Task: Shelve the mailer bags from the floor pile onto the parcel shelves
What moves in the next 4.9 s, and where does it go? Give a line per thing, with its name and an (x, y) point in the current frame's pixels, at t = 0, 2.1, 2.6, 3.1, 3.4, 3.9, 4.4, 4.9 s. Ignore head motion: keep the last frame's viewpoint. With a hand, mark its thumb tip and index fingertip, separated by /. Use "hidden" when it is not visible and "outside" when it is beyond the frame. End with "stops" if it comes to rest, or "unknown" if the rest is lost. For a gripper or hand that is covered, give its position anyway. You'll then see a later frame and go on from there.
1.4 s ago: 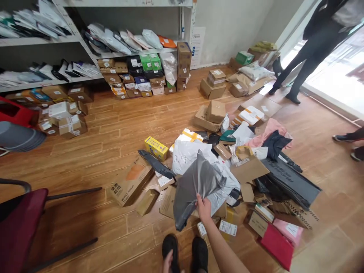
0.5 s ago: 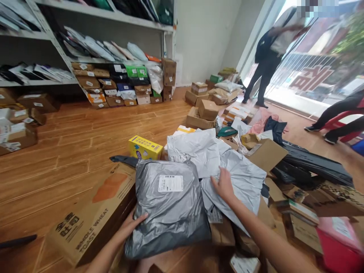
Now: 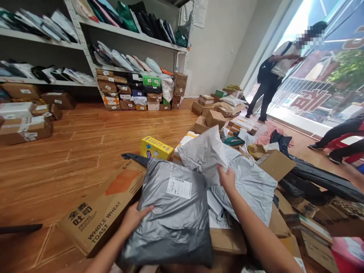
large white mailer bag: (203, 152) (139, 239) stops
crinkled light gray mailer bag: (251, 187) (203, 201) (183, 221) (190, 219) (179, 215) (169, 203) hidden hidden
padded light gray mailer bag: hidden (230, 161) (230, 161) (230, 161) (230, 161) (223, 155) (177, 204) (167, 220)
left hand: (152, 205)/(148, 202) (176, 214)/(170, 196) (161, 221)/(160, 201) outside/(201, 266) outside/(192, 246) (167, 247)/(164, 215) unknown
right hand: (219, 167)/(218, 167) (202, 233)/(190, 210) (199, 222)/(205, 193) (192, 182)/(187, 179) (158, 210)/(155, 201) (224, 159)/(234, 160) (180, 241)/(172, 234) (194, 193)/(202, 182)

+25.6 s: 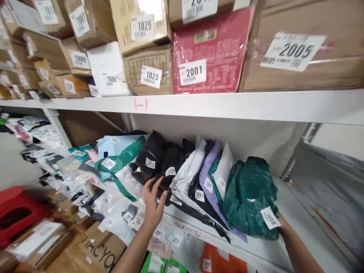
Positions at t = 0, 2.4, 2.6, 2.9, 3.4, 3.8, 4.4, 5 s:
bunch of black, white and purple mailer bags: (185, 176) (142, 162) stops
teal green mailer bag: (119, 163) (112, 157) (111, 154) (102, 158) (107, 157) (105, 163) stops
light blue mailer bag: (114, 145) hidden (117, 149) (115, 150) (113, 152) (107, 151) (108, 148) (117, 150)
small black mailer bag: hidden (74, 134) (74, 134) (74, 134) (74, 134) (89, 135) (80, 139) (81, 139)

